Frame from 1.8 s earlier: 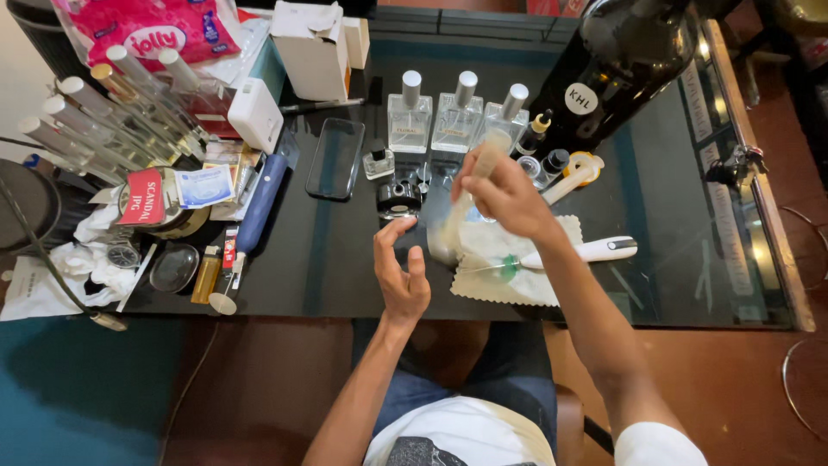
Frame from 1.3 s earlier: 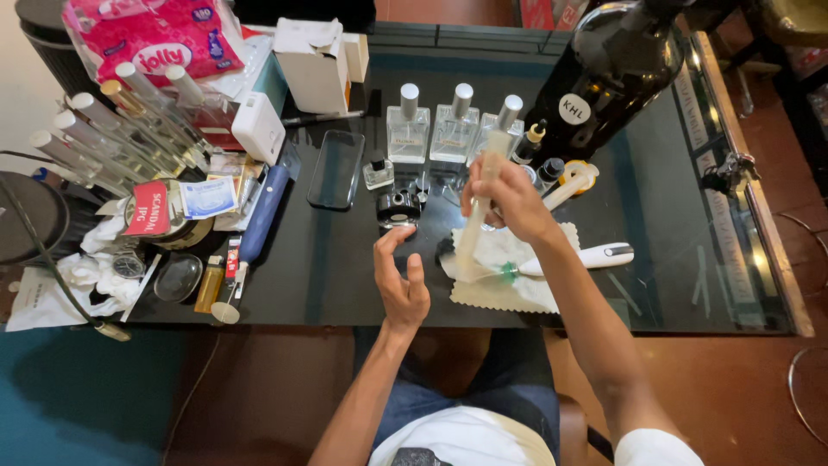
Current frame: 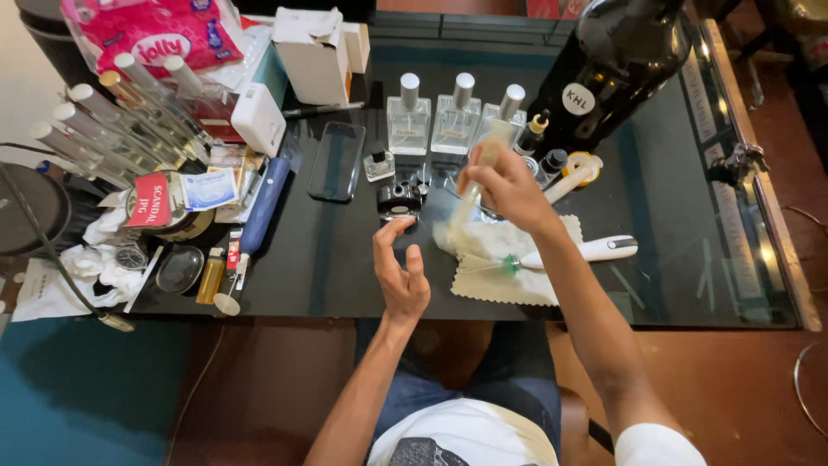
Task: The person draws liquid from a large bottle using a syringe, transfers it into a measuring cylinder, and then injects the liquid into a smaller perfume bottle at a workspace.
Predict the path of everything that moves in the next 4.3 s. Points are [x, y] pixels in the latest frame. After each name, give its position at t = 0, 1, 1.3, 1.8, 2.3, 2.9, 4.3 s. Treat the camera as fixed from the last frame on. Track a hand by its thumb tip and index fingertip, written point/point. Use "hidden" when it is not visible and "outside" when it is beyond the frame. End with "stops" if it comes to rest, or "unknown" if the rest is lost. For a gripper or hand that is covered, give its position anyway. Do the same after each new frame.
right hand: [467, 167]/[469, 168] [459, 174]/[455, 176] [465, 166]/[462, 166] [456, 178]/[454, 179] [448, 187]/[450, 183] [457, 168]/[458, 168] [451, 175]/[451, 176]

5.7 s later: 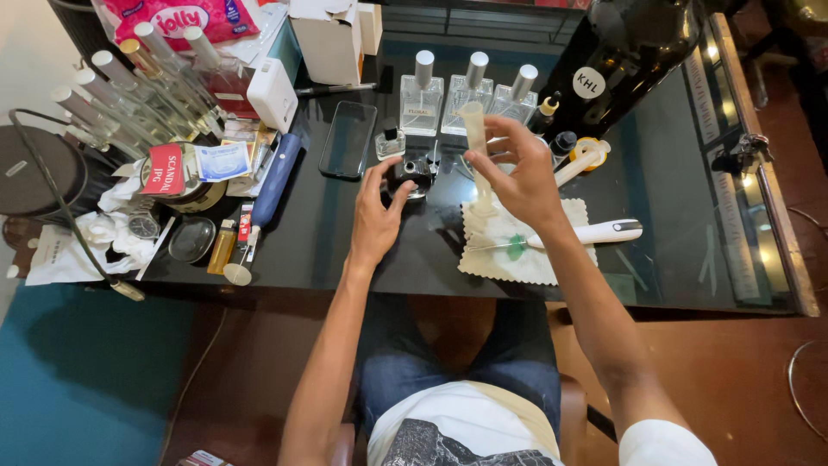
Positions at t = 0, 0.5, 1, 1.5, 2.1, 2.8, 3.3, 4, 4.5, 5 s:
translucent plastic measuring cylinder: [479, 159] [453, 174] [456, 176] [461, 175] stops
small round black perfume bottle: [411, 177] [400, 188] [398, 194] stops
right hand: [466, 154]/[482, 121] [438, 178]/[434, 156] [442, 181]/[435, 164] [442, 182]/[431, 166] stops

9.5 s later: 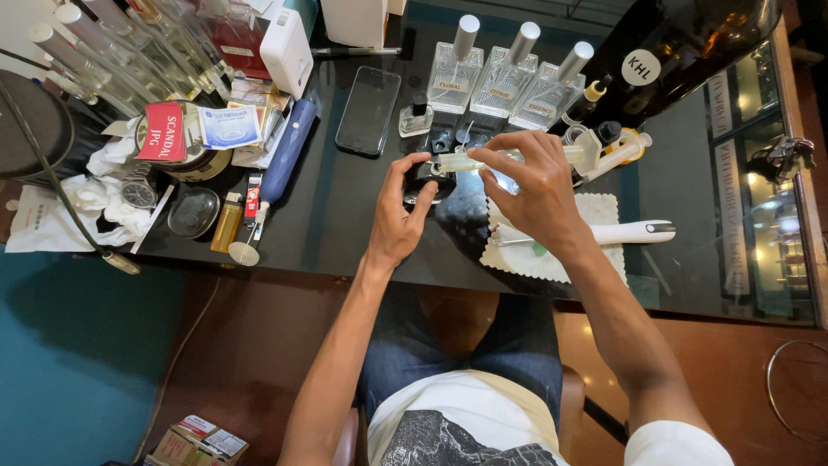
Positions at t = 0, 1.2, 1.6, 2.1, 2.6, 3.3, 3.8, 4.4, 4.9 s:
translucent plastic measuring cylinder: [512, 158] [513, 158] [513, 158] [515, 158] [521, 149] [525, 146] stops

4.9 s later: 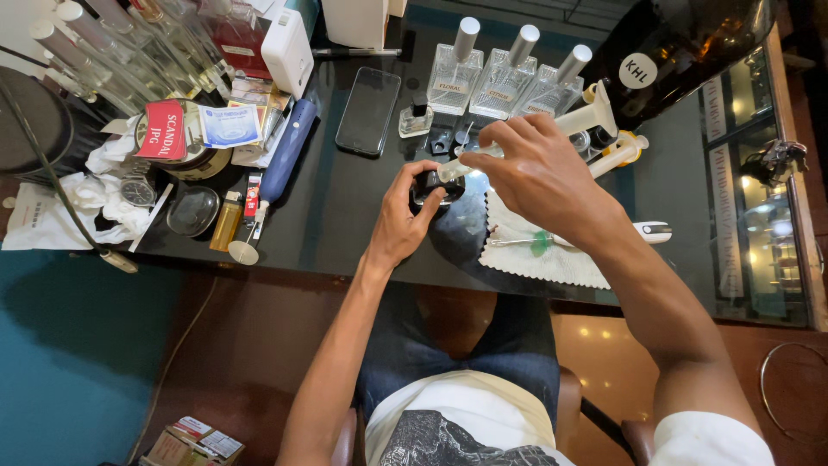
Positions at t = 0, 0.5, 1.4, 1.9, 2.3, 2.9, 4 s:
translucent plastic measuring cylinder: [524, 142] [524, 145] [524, 142] [523, 142] [525, 149] [527, 142] [513, 127]
small round black perfume bottle: [437, 189] [438, 189] [437, 189] [438, 189] [437, 188] [441, 183] [455, 169]
left hand: [443, 189]/[438, 167] [443, 186]/[440, 167] [443, 188]/[439, 167] [443, 188]/[440, 167] [443, 188]/[438, 168] [443, 189]/[440, 159] [457, 184]/[440, 142]
right hand: [489, 168]/[469, 162] [489, 166]/[468, 162] [492, 169]/[467, 162] [489, 166]/[469, 162] [485, 168]/[468, 161] [514, 142]/[529, 105] [499, 141]/[530, 104]

